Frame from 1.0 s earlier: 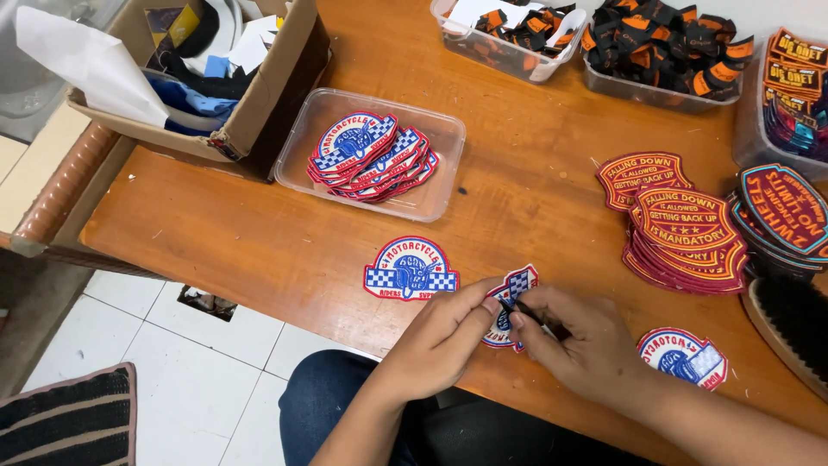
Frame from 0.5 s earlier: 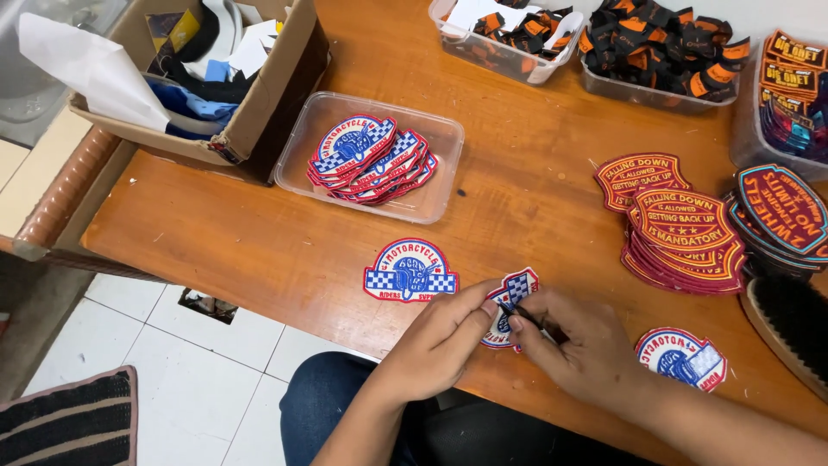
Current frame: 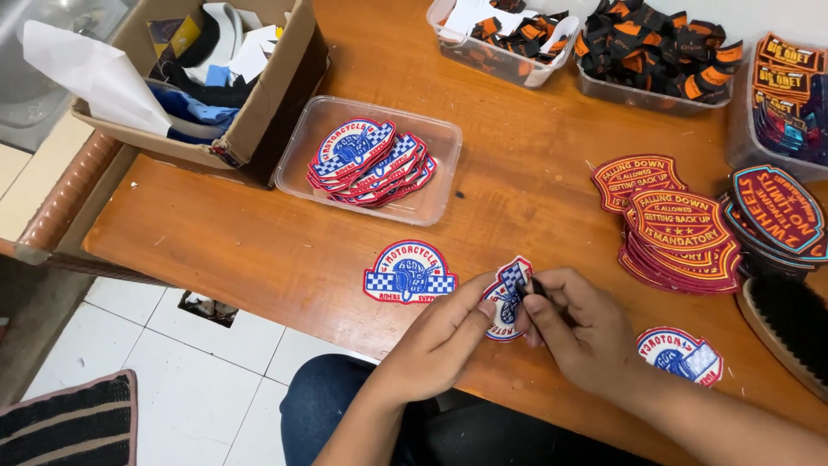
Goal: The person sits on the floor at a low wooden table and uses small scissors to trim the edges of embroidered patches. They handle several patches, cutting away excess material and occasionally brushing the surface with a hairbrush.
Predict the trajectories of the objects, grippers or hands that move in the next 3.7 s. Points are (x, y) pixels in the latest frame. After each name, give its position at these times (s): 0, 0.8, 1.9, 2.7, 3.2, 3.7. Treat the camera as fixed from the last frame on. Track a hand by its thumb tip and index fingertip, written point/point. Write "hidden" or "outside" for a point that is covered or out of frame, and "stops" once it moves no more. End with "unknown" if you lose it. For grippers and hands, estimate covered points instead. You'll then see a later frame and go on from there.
red, white and blue motorcycle patch: (507, 299) (516, 301) (515, 317) (521, 335) (521, 345) (523, 325)
small black thread snips: (534, 291) (557, 289) hidden (539, 319) (525, 329) (582, 274)
left hand: (495, 302)/(523, 276) (502, 316)/(512, 254) (499, 328)/(517, 263) (498, 329)/(521, 269) (500, 336)/(531, 278) (501, 319)/(520, 265)
right hand: (532, 303)/(524, 300) (529, 288)/(533, 273) (513, 319)/(512, 313) (521, 316)/(512, 311) (528, 329)/(526, 317) (555, 274)/(550, 248)

